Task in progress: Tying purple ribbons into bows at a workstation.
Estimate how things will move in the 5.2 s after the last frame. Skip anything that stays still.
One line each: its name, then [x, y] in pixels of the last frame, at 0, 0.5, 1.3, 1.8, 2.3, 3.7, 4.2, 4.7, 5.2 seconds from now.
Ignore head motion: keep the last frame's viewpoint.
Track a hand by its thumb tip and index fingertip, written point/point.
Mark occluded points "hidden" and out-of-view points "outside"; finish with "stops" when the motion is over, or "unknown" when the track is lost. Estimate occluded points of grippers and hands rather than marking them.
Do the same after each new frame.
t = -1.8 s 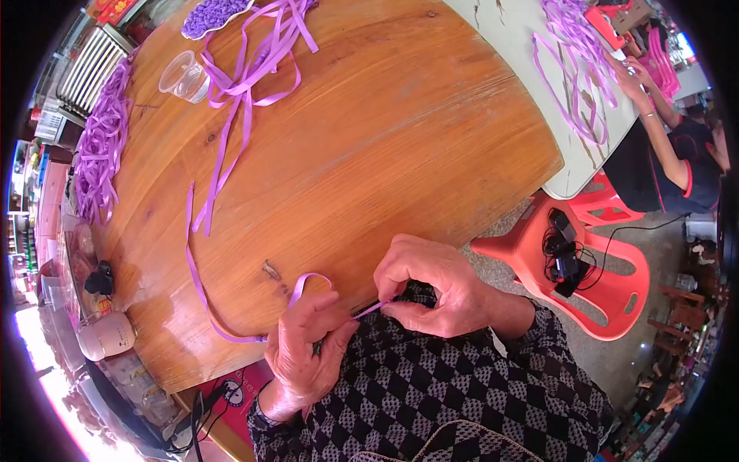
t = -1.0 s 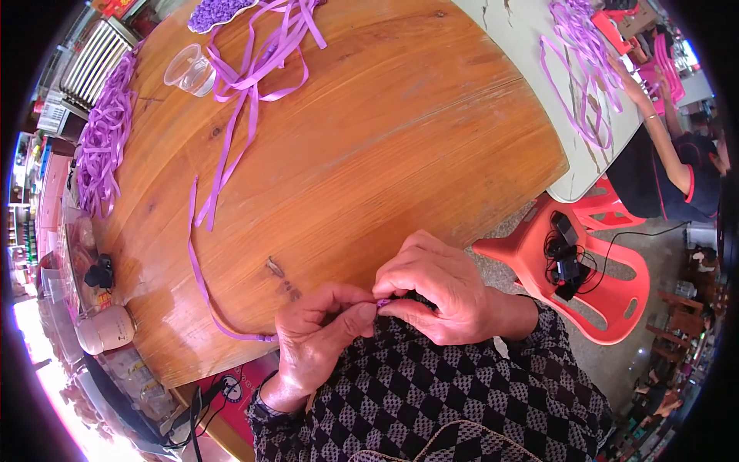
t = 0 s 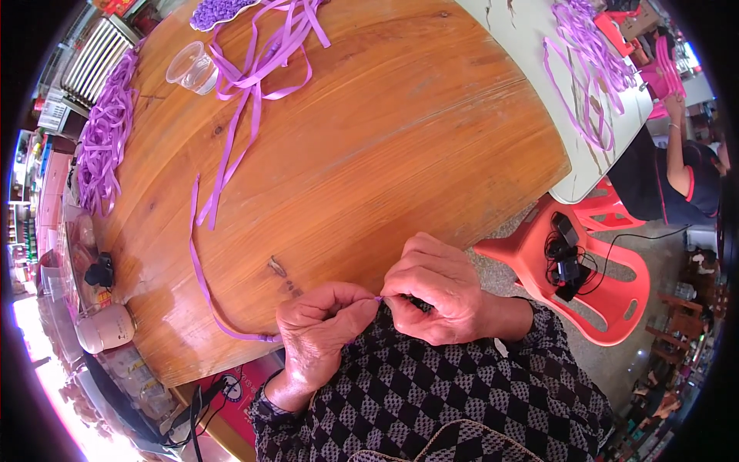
purple ribbon with small plastic clasp: [275, 338] [275, 339] [276, 345] [280, 348] [284, 347] [327, 285] [339, 268] [346, 282] [345, 240]
left hand: [369, 303]/[367, 303] [364, 294]/[368, 295] [363, 308]/[362, 309] [360, 304]/[359, 305] [368, 306]/[367, 309] [311, 278]/[315, 251] [315, 289]/[320, 283] [332, 287]/[338, 282] [217, 300]/[228, 306]
right hand: [397, 290]/[392, 289] [375, 315]/[371, 284] [390, 324]/[389, 307] [389, 297]/[373, 292] [398, 313]/[383, 301] [329, 304]/[308, 260] [368, 253]/[354, 229] [348, 289]/[334, 275] [483, 168]/[474, 162]

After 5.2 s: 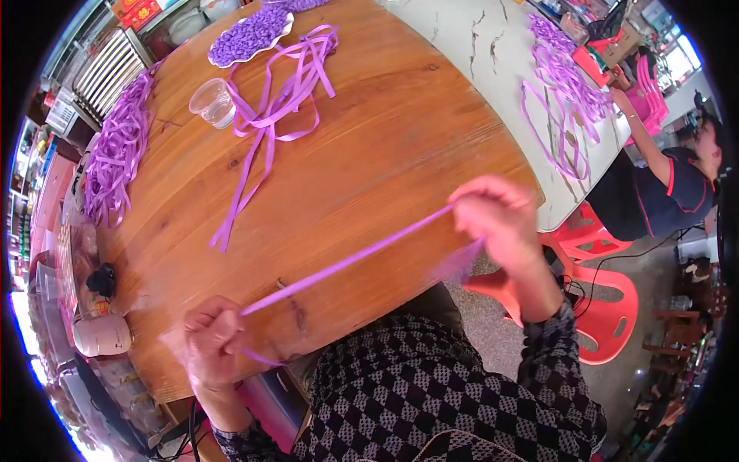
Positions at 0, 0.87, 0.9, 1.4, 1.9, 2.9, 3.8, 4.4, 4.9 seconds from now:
purple ribbon with small plastic clasp: [349, 261] [320, 231] [318, 237] [334, 337] [336, 334] [326, 279] [357, 316] [352, 335] [344, 317]
left hand: [229, 310]/[237, 318] [134, 306]/[140, 301] [133, 305]/[137, 300] [160, 278]/[162, 259] [136, 293]/[138, 285] [137, 318]/[137, 316] [326, 318]/[320, 309] [345, 319]/[339, 306] [340, 322]/[334, 307]
right hand: [464, 202]/[457, 197] [541, 153]/[531, 144] [539, 156]/[530, 147] [484, 175]/[475, 161] [509, 168]/[494, 153] [534, 162]/[528, 159] [358, 301]/[344, 284] [349, 302]/[345, 296] [355, 309]/[354, 299]

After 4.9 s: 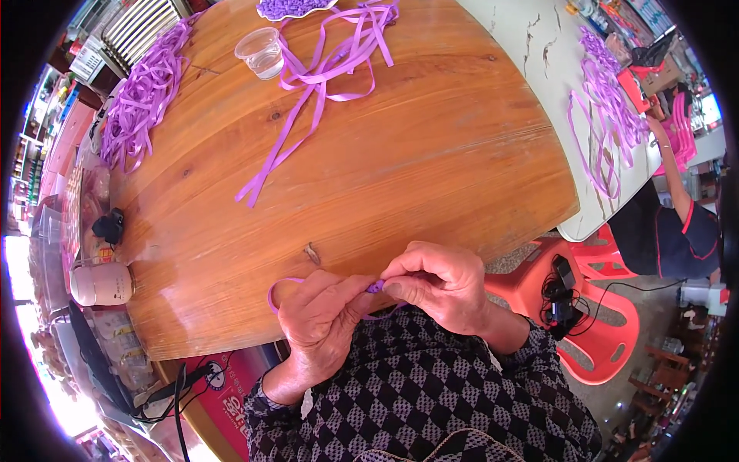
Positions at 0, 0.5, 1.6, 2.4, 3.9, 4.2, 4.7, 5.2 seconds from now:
purple ribbon with small plastic clasp: [375, 295] [379, 294] [386, 298] [383, 300] [386, 307] [387, 294] stops
left hand: [369, 299]/[366, 282] [384, 302]/[375, 287] [392, 304]/[381, 289] [381, 296]/[377, 291] [378, 310]/[379, 294] [387, 293]/[383, 283] [386, 290]/[390, 282] [385, 296]/[383, 286]
right hand: [388, 287]/[388, 276] [385, 296]/[391, 282] [395, 305]/[402, 292] [388, 304]/[398, 289] [397, 310]/[397, 299] [398, 298]/[397, 288] [398, 290]/[404, 273] [396, 297]/[402, 282]

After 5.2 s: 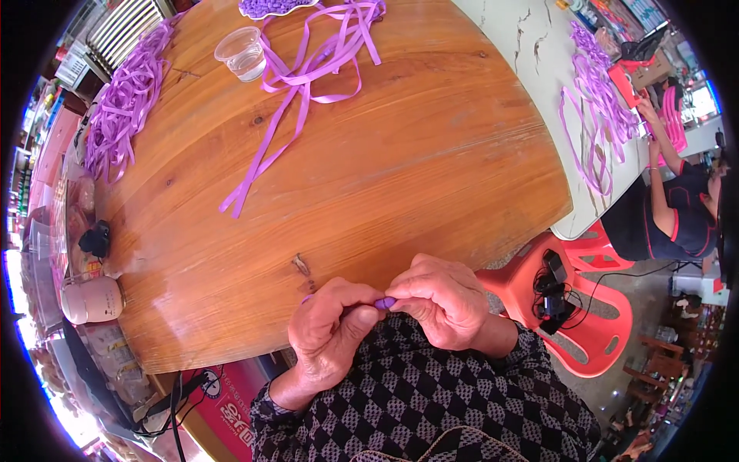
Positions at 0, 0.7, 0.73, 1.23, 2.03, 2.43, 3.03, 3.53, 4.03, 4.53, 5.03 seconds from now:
purple ribbon with small plastic clasp: [383, 304] [300, 302] [300, 301] [376, 293] [379, 303] [376, 295] [376, 301] [380, 329] [375, 327] [376, 315] [374, 307]
left hand: [379, 308]/[375, 298] [370, 300]/[368, 301] [370, 300]/[369, 300] [369, 285]/[362, 294] [372, 292]/[369, 301] [366, 286]/[374, 293] [377, 304]/[369, 291] [381, 330]/[375, 316] [372, 312]/[363, 312] [370, 300]/[370, 303] [359, 292]/[364, 304]
right hand: [390, 309]/[396, 293] [389, 304]/[391, 301] [390, 303]/[390, 301] [377, 295]/[384, 278] [397, 307]/[389, 296] [382, 296]/[389, 287] [379, 307]/[382, 295] [390, 331]/[393, 324] [375, 328]/[385, 325] [384, 315]/[388, 313] [386, 309]/[394, 295]

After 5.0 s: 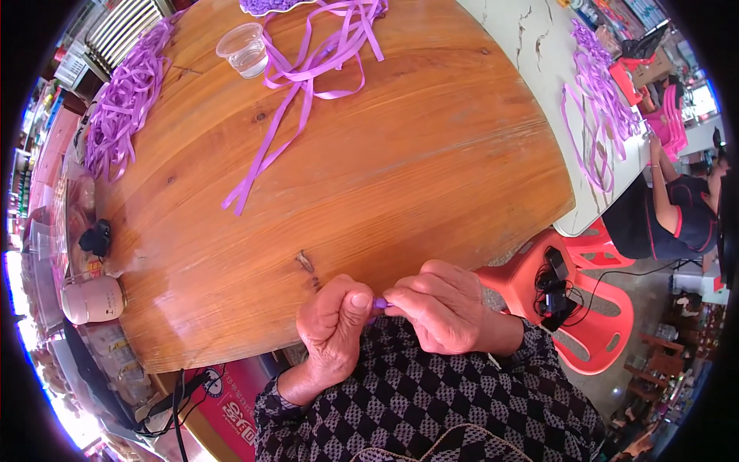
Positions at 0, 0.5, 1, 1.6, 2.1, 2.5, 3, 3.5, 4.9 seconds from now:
purple ribbon with small plastic clasp: [379, 304] [381, 312] [386, 322] [384, 295] [384, 298] [388, 294] [387, 288] [378, 297] [381, 290]
left hand: [363, 289]/[368, 300] [374, 300]/[369, 305] [391, 307]/[377, 314] [379, 303]/[381, 299] [380, 305]/[374, 288] [381, 300]/[385, 295] [374, 289]/[395, 294] [365, 298]/[386, 301] [365, 289]/[384, 291]
right hand: [390, 306]/[399, 292] [386, 314]/[390, 302] [403, 323]/[401, 315] [398, 289]/[397, 276] [389, 301]/[392, 283] [399, 296]/[399, 283] [385, 305]/[385, 266] [385, 302]/[386, 281] [376, 307]/[369, 271]

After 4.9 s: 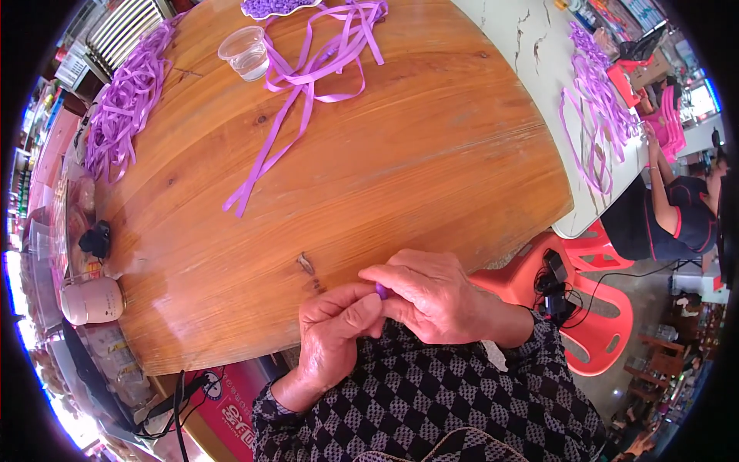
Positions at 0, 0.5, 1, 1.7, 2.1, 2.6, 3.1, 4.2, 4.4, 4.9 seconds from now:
purple ribbon with small plastic clasp: [381, 291] [373, 302] [376, 296] [378, 312] [385, 316] [376, 296] [378, 295] [378, 287] [377, 290] [379, 294]
left hand: [366, 291]/[384, 293] [354, 288]/[376, 299] [357, 286]/[369, 298] [362, 293]/[366, 314] [381, 302]/[384, 318] [351, 279]/[374, 298] [355, 282]/[377, 291] [372, 296]/[375, 289] [370, 297]/[373, 291] [372, 299]/[370, 285]
right hand: [376, 308]/[370, 272] [386, 308]/[382, 287] [381, 303]/[387, 291] [373, 309]/[386, 300] [380, 318]/[390, 308] [384, 295]/[388, 283] [395, 290]/[392, 281] [385, 286]/[385, 270] [387, 291]/[386, 278] [388, 296]/[392, 290]

